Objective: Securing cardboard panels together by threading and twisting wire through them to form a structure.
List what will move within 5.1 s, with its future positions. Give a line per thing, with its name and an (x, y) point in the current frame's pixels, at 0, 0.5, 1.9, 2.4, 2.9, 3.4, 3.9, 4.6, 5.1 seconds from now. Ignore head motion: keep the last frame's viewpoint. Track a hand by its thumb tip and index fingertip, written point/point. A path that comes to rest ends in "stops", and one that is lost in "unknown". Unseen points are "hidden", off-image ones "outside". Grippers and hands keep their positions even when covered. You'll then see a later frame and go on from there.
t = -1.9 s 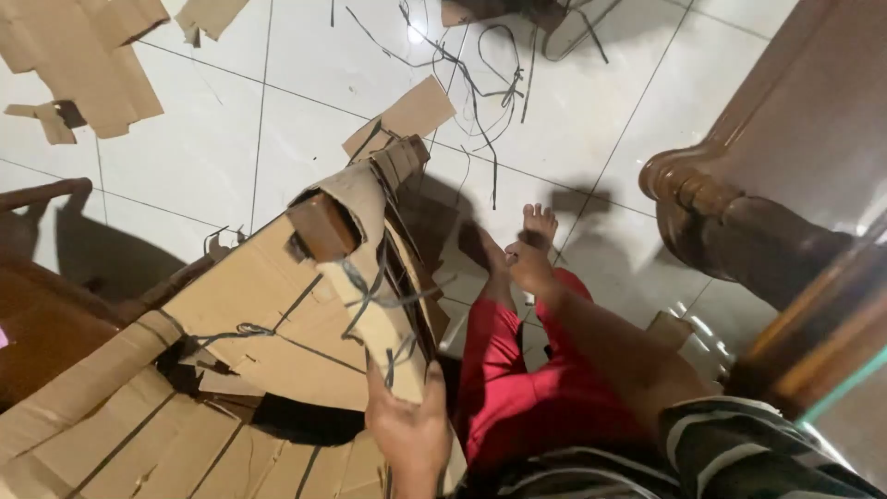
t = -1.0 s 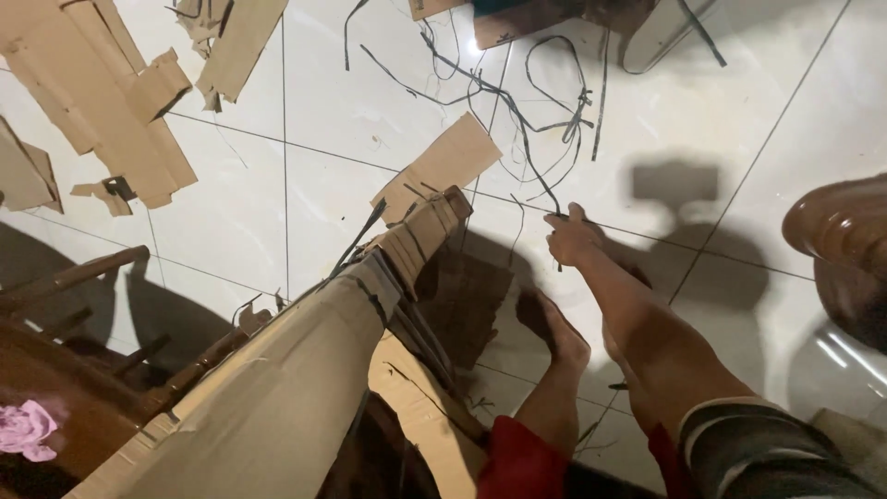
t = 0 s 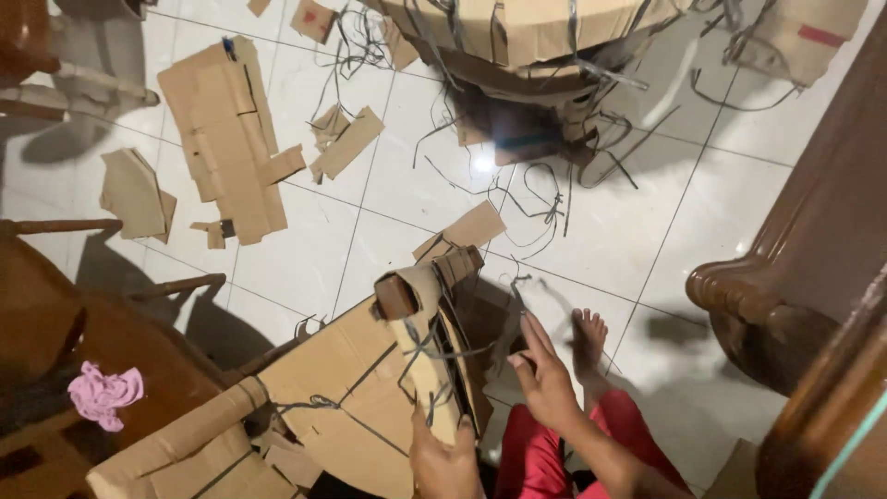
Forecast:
black plastic tying string: (518, 294) outside outside outside (468, 487) outside outside outside outside
left hand: (463, 418)/(417, 402) (387, 488)/(399, 462) outside outside outside outside outside outside/(359, 486) (428, 457)/(445, 436)
right hand: (515, 358)/(523, 318) outside outside outside (627, 420)/(611, 425) (534, 496)/(553, 450) outside/(460, 481) outside outside

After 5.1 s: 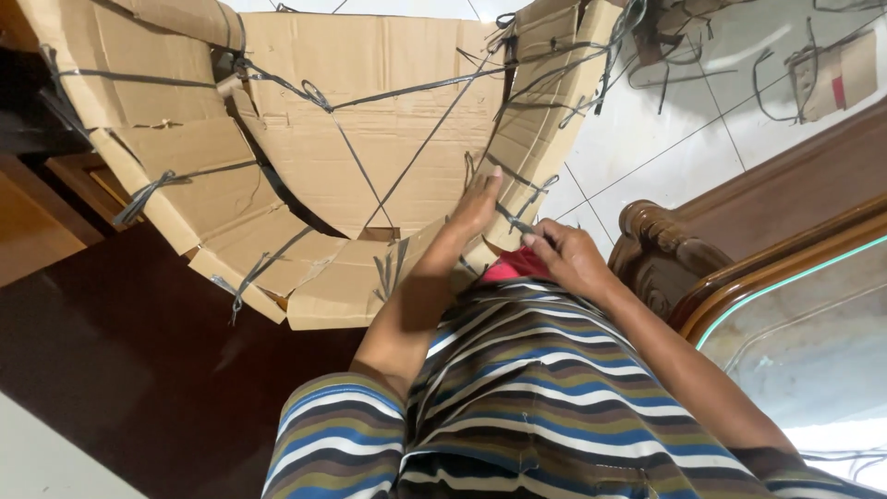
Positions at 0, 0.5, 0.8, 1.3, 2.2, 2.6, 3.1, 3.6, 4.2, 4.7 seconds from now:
black plastic tying string: (513, 220) (512, 228) (508, 245) (489, 245) (516, 233) (525, 237) (511, 213) (494, 203) (519, 217) (524, 220)
left hand: (499, 170)/(491, 174) (490, 149)/(481, 167) (490, 149)/(498, 170) (490, 154)/(490, 170) (532, 237)/(546, 209) (531, 233)/(540, 223) (509, 222)/(516, 220) (502, 214)/(500, 225) (519, 217)/(506, 234) (518, 235)/(528, 234)
right hand: (529, 241)/(532, 248) (552, 252)/(545, 255) (541, 248)/(537, 235) (523, 231)/(531, 205) (511, 240)/(517, 239) (520, 242)/(526, 246) (543, 242)/(542, 245) (539, 243)/(540, 246) (534, 238)/(534, 249) (525, 234)/(526, 241)

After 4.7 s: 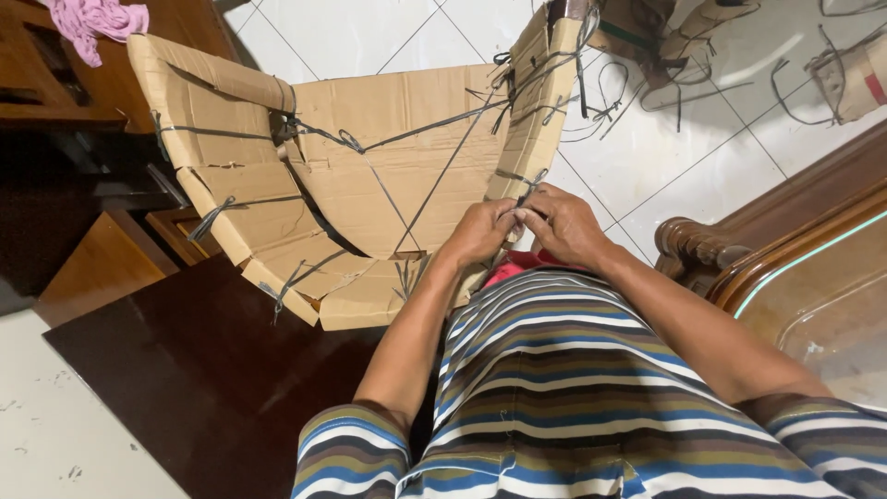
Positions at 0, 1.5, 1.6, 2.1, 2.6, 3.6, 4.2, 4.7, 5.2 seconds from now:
black plastic tying string: (518, 204) (523, 203) (523, 205) (524, 194) (516, 209) (507, 209) (498, 208) stops
left hand: (516, 220)/(527, 220) (522, 216)/(518, 218) (523, 216)/(519, 217) (516, 219)/(515, 197) (507, 211)/(506, 215) (499, 193)/(496, 205) (410, 173)/(419, 181) (412, 194)/(395, 184) (498, 192)/(494, 194)
right hand: (517, 212)/(521, 220) (528, 198)/(528, 195) (529, 197)/(530, 195) (547, 188)/(550, 187) (539, 195)/(543, 194) (522, 206)/(524, 210) (509, 217)/(519, 216) stops

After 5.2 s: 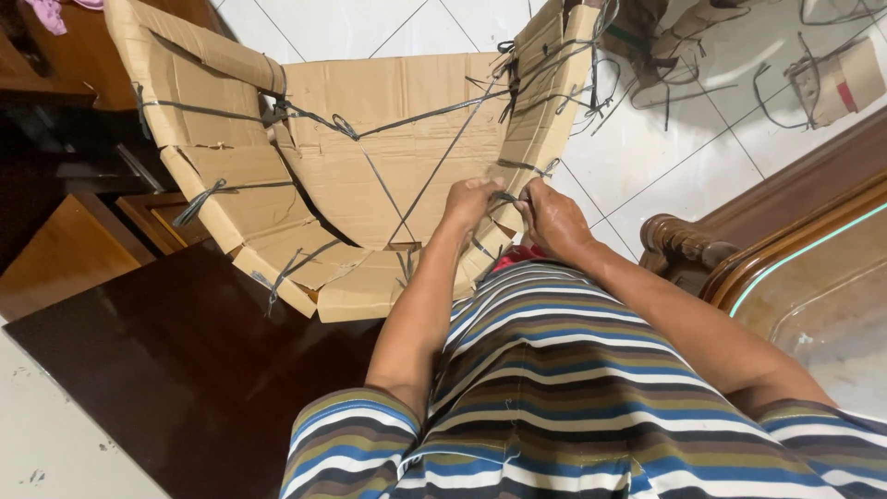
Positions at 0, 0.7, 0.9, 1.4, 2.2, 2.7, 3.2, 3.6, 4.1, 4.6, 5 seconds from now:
black plastic tying string: (504, 197) (502, 198) (499, 198) (500, 196) (502, 194) (500, 196) (499, 192) (501, 193) (505, 198) (517, 198) (526, 201)
left hand: (504, 180)/(499, 183) (465, 140)/(469, 144) (448, 138)/(453, 143) (429, 127)/(436, 134) (348, 110)/(358, 117) (416, 179)/(380, 202) (348, 173)/(327, 172) (482, 210)/(488, 174) (515, 208)/(513, 198) (503, 183)/(509, 193) (506, 197)/(510, 188)
right hand: (518, 205)/(527, 204) (517, 206)/(526, 204) (515, 207)/(525, 203) (516, 209)/(526, 206) (524, 207)/(526, 204) (526, 209)/(524, 205) (522, 205)/(525, 204) (515, 208)/(528, 205) (519, 202)/(527, 205) (520, 211)/(527, 205) (540, 205)/(546, 208)

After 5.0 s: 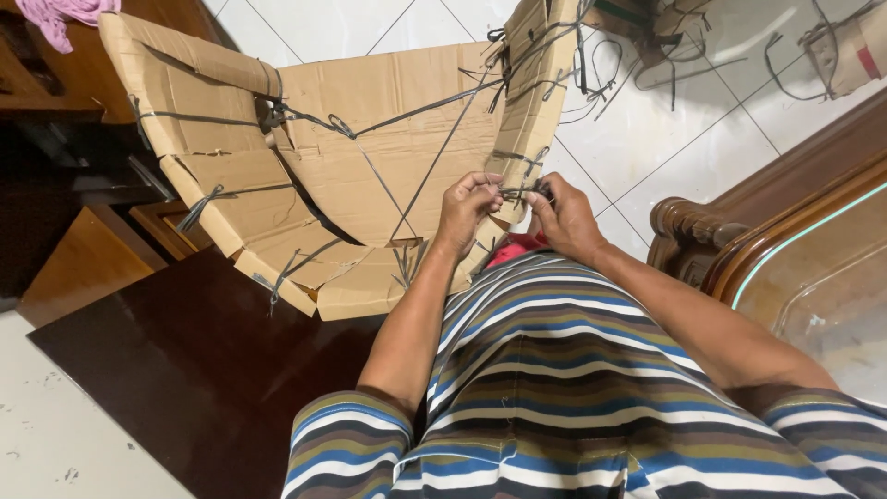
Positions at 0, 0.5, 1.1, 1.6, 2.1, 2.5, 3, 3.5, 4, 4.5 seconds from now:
left hand: (497, 188)/(500, 179) (510, 180)/(508, 175) (508, 197)/(515, 191) (511, 192)/(515, 187) (510, 187)/(512, 188) (510, 175)/(512, 183) (505, 172)/(510, 180) (504, 171)/(509, 177) (513, 178)/(521, 182) (507, 185)/(515, 185)
right hand: (532, 194)/(538, 197) (531, 206)/(536, 203) (507, 194)/(515, 191) (518, 188)/(520, 183) (516, 190)/(523, 190) (542, 178)/(535, 187) (525, 178)/(523, 179) (549, 145)/(545, 147) (606, 96)/(609, 98) (522, 164)/(513, 131)

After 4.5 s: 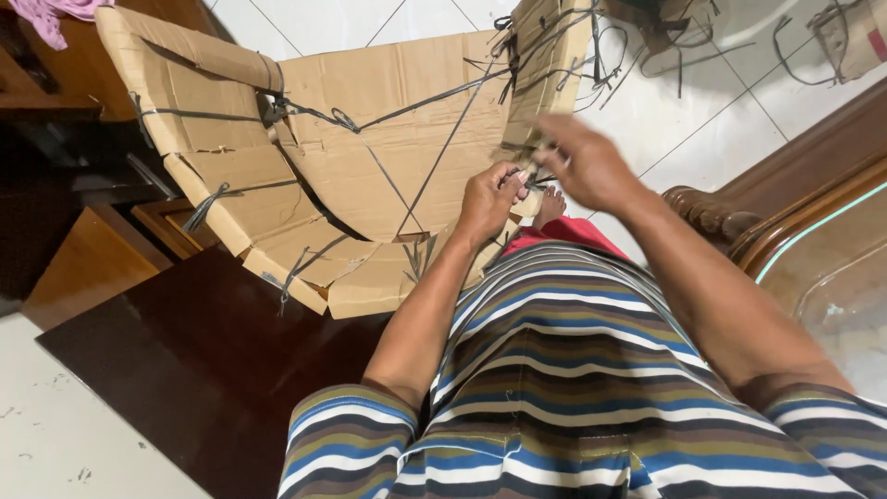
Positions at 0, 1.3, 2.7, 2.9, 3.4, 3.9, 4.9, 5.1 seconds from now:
black plastic tying string: (535, 182) (522, 180) (518, 192) stops
left hand: (520, 178)/(527, 178) (520, 172)/(525, 181) (507, 170)/(511, 160) (534, 204)/(514, 189) (510, 191)/(508, 195) (496, 180)/(492, 175) (483, 164)/(476, 156) (510, 164)/(509, 154)
right hand: (537, 156)/(528, 123) (530, 183)/(535, 178) (523, 192)/(529, 201) (525, 185)/(528, 196) (540, 183)/(552, 188) (555, 182)/(548, 187) (613, 212)/(602, 199) (640, 226)/(627, 210)

